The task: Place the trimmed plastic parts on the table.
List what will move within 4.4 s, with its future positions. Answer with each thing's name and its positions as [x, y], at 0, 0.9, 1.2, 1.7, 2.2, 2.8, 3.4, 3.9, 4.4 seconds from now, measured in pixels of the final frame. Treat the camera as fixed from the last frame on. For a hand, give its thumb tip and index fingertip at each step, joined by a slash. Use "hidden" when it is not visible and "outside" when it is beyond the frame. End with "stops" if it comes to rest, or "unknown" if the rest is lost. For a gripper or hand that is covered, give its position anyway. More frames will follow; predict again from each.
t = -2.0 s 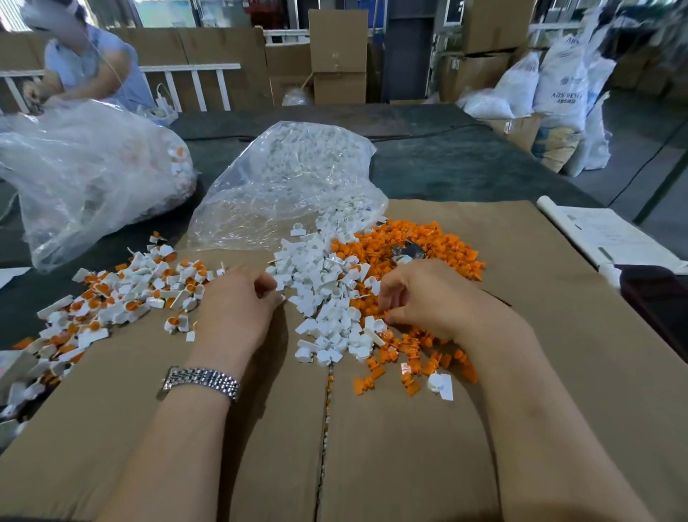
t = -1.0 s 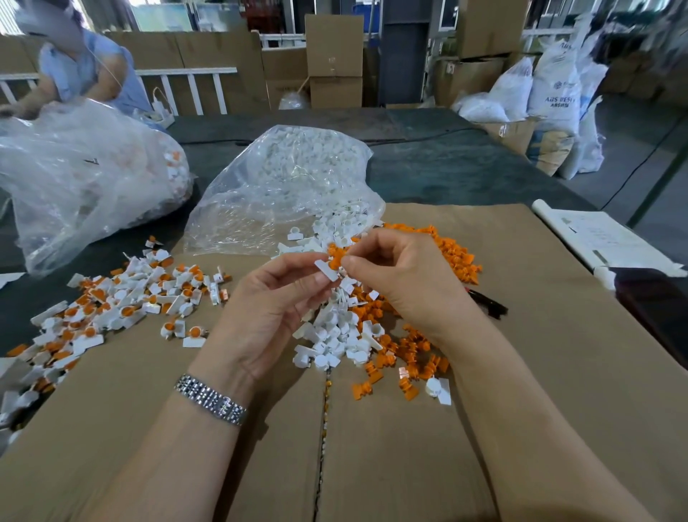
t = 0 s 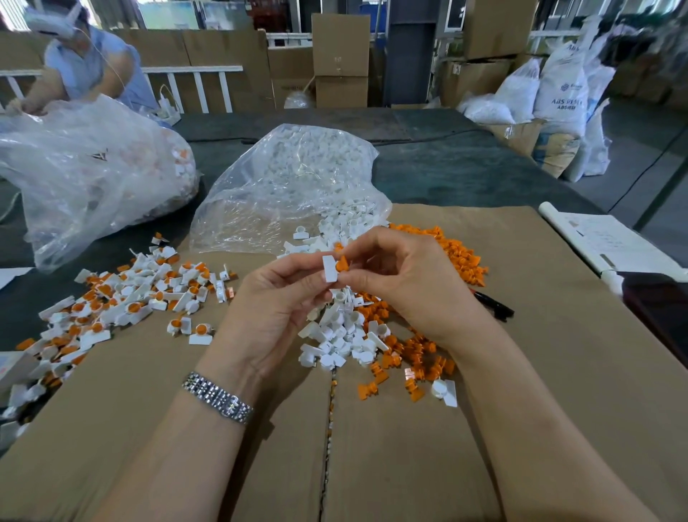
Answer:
pliers with red and black handles: [486, 302] [486, 302] [486, 302] [425, 290] [431, 270] [372, 299] [357, 290] [416, 257] [424, 275]
small white plastic part: [330, 269] [330, 272] [329, 275] [329, 275] [330, 274] [316, 259] [313, 268] [270, 267] [256, 281]
small orange plastic part: [342, 265] [336, 275] [335, 275] [337, 277] [334, 273] [319, 259] [314, 266] [274, 269] hidden
left hand: [328, 279]/[334, 260] [326, 276]/[333, 274] [326, 277]/[331, 275] [332, 280]/[331, 272] [330, 275]/[329, 269] [318, 260]/[310, 258] [313, 269]/[309, 268] [260, 256]/[269, 255] [301, 287]/[310, 278]
right hand: [342, 277]/[341, 260] [331, 285]/[338, 271] [333, 286]/[335, 269] [403, 257]/[427, 247] [422, 274]/[446, 283] [348, 300]/[355, 320] [329, 299]/[359, 327] [389, 266]/[402, 272] [396, 287]/[430, 270]

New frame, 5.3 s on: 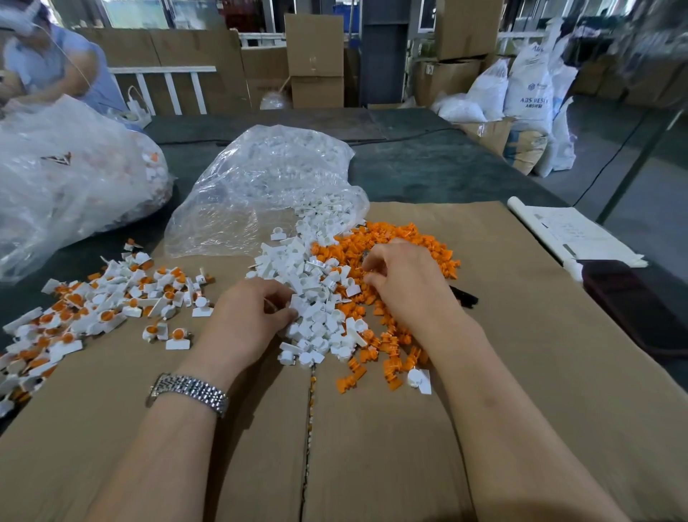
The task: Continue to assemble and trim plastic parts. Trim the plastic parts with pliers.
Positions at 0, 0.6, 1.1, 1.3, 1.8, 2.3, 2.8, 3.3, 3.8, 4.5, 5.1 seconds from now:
pliers with red and black handles: [460, 295] [460, 295] [460, 295] [460, 295] [460, 295] [460, 295] [460, 295] [391, 271] [383, 256] [319, 290] [314, 264]
small white plastic part: [292, 302] [302, 285] [310, 273] [316, 275] [309, 267] [309, 267] [310, 273] [306, 273] [291, 261] [291, 260] [258, 257]
small orange plastic part: [365, 273] [346, 261] [319, 267] [323, 269] [320, 264] [319, 268] [318, 274] [314, 273] [300, 261] [297, 257] [263, 255]
left hand: [295, 307]/[293, 299] [301, 289]/[299, 278] [308, 284]/[316, 263] [311, 280]/[316, 260] [308, 278]/[314, 261] [310, 273]/[314, 266] [316, 278]/[315, 273] [313, 277]/[308, 270] [296, 266]/[299, 262] [298, 262]/[289, 261] [254, 254]/[258, 257]
right hand: [366, 271]/[362, 263] [348, 255]/[350, 257] [328, 263]/[329, 264] [327, 266]/[333, 271] [325, 271]/[319, 258] [321, 284]/[317, 251] [319, 288]/[318, 269] [385, 284]/[412, 284] [368, 248]/[353, 256] [301, 284]/[330, 323] [328, 249]/[334, 295]

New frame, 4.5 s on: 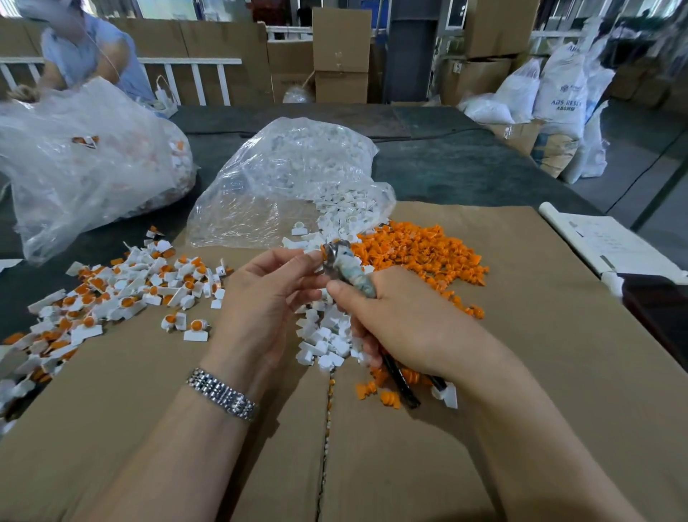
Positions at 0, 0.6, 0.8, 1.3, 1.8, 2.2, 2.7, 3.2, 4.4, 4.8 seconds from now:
pliers with red and black handles: [364, 293] [370, 265] [416, 248] [424, 275] [506, 305] stops
small white plastic part: [317, 256] [283, 251] [260, 278] [203, 344] [203, 344] [203, 344] [203, 344] [203, 344] hidden hidden
small orange plastic part: [324, 254] [288, 250] [264, 274] [206, 333] [206, 333] [206, 333] [206, 333] [206, 333] hidden hidden
small white plastic part: hidden hidden hidden [304, 296] [321, 273] [332, 296] [325, 284] [342, 295] [335, 271] [337, 269]
small orange plastic part: hidden hidden hidden hidden hidden [378, 303] [392, 275] [338, 283] [348, 267] [348, 266]
left hand: [323, 259]/[313, 257] [278, 248]/[281, 251] [237, 268]/[241, 252] [299, 288]/[300, 287] [321, 277]/[315, 266] [340, 298]/[337, 284] [326, 283]/[330, 273] [330, 295]/[343, 279] [335, 273]/[345, 259] [335, 271]/[344, 261]
right hand: [326, 282]/[354, 324] [358, 247]/[359, 295] [392, 249]/[411, 268] [397, 284]/[433, 281] [381, 295]/[393, 292] [372, 301]/[381, 293] [395, 273]/[394, 272] [345, 278]/[341, 280] [352, 276]/[345, 257] [350, 277]/[348, 256]

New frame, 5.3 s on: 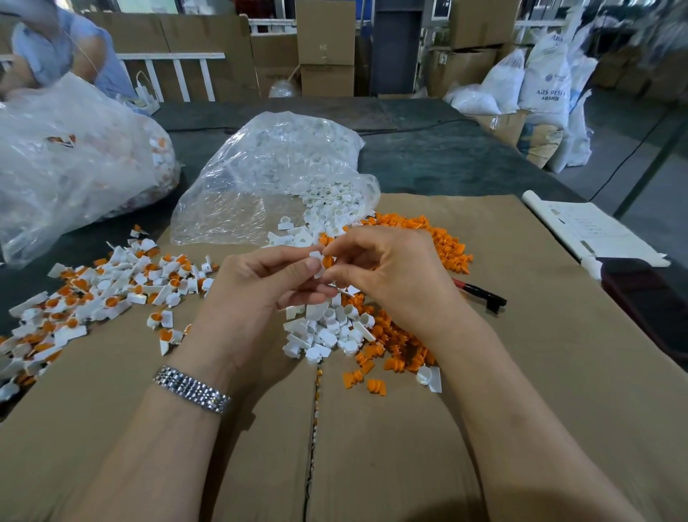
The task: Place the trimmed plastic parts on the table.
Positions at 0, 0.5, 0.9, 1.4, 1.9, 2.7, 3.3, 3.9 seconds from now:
pliers with red and black handles: [469, 288] [469, 288] [410, 273] [363, 282] [343, 289] [323, 279] [398, 249] [403, 265]
small white plastic part: [317, 262] [313, 260] [307, 259] [285, 246] [296, 252] [297, 254] [290, 258] [189, 342]
small orange plastic part: [328, 262] [324, 265] [315, 263] [291, 245] [302, 253] [299, 253] [292, 259] [190, 331]
left hand: [316, 267]/[325, 254] [318, 269]/[322, 262] [312, 266]/[309, 258] [297, 247]/[290, 243] [301, 255]/[297, 252] [298, 258]/[296, 258] [285, 252]/[286, 259] [305, 296]/[304, 297]
right hand: [327, 271]/[326, 249] [331, 251]/[344, 234] [398, 287]/[428, 285] [349, 285]/[355, 304] [325, 289]/[357, 314] [305, 284]/[342, 312] [371, 234]/[386, 268] [380, 273]/[417, 266]

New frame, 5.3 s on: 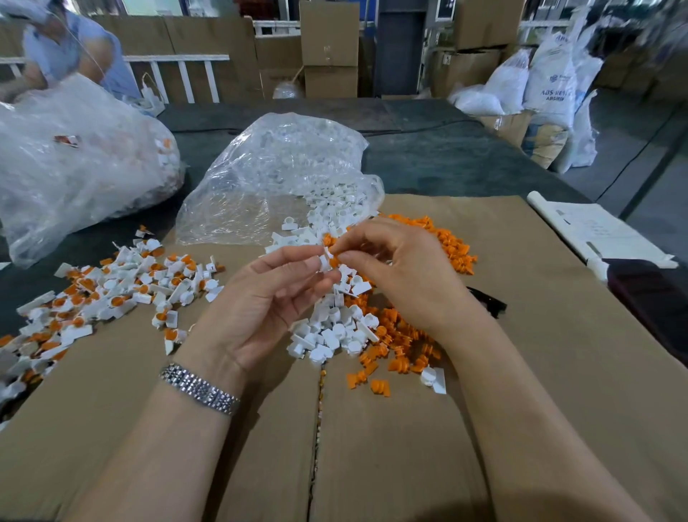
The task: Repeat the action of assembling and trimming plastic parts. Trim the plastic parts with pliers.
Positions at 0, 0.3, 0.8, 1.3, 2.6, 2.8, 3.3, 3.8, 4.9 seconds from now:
pliers with red and black handles: [484, 300] [484, 300] [484, 300] [484, 300] [484, 300] [484, 300] [417, 280] [428, 230] [333, 275]
small white plastic part: [327, 259] [327, 259] [325, 252] [329, 259] [321, 258] [320, 262] [307, 256] [303, 247] [303, 252]
small orange plastic part: [334, 262] [333, 261] [329, 261] [336, 256] [330, 256] [328, 260] [315, 255] [311, 245] [309, 249]
left hand: [319, 268]/[324, 252] [329, 275]/[323, 262] [319, 267]/[325, 255] [337, 274]/[327, 245] [317, 263]/[319, 256] [321, 268]/[316, 264] [311, 258]/[310, 253] [307, 248]/[300, 246] [308, 254]/[300, 254]
right hand: [342, 254]/[334, 253] [340, 255]/[334, 252] [337, 259]/[331, 256] [341, 255]/[337, 249] [331, 261]/[331, 239] [328, 265]/[328, 244] [404, 284]/[442, 282] [413, 238]/[418, 263] [315, 279]/[356, 316]

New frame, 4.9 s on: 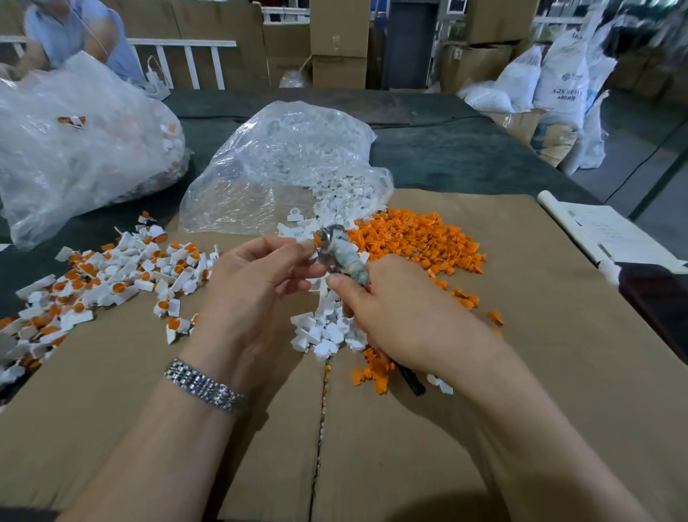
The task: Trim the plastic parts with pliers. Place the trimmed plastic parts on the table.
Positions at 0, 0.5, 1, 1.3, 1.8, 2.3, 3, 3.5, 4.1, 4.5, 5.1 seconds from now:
pliers with red and black handles: [353, 267] [430, 247] [437, 264] [516, 303] [516, 303] [516, 303] [516, 303] [516, 303] [516, 303] [432, 269] [385, 281]
small white plastic part: [312, 243] [226, 257] hidden hidden hidden hidden hidden hidden hidden hidden hidden
small orange plastic part: [318, 241] [232, 263] hidden hidden hidden hidden hidden hidden hidden hidden hidden
small white plastic part: hidden hidden [303, 331] [305, 294] [337, 261] [339, 262] [335, 250] [339, 250] [336, 260] [326, 252] [313, 240]
small orange plastic part: hidden hidden hidden hidden [395, 268] [347, 257] [346, 246] [352, 249] [346, 263] [336, 255] [322, 237]
left hand: [317, 246]/[308, 246] [221, 251]/[222, 255] [311, 335]/[306, 332] [309, 298]/[305, 301] [345, 270]/[345, 249] [342, 274]/[343, 249] [338, 262]/[342, 239] [337, 257]/[349, 245] [344, 270]/[335, 261] [335, 261]/[326, 250] [319, 241]/[312, 235]
right hand: [323, 272]/[365, 312] [414, 258]/[440, 264] [406, 267]/[448, 259] [397, 266]/[413, 252] [392, 272]/[392, 273] [352, 253]/[352, 252] [350, 268]/[352, 241] [354, 262]/[355, 245] [346, 275]/[347, 260] [413, 287]/[449, 276] [362, 278]/[371, 300]

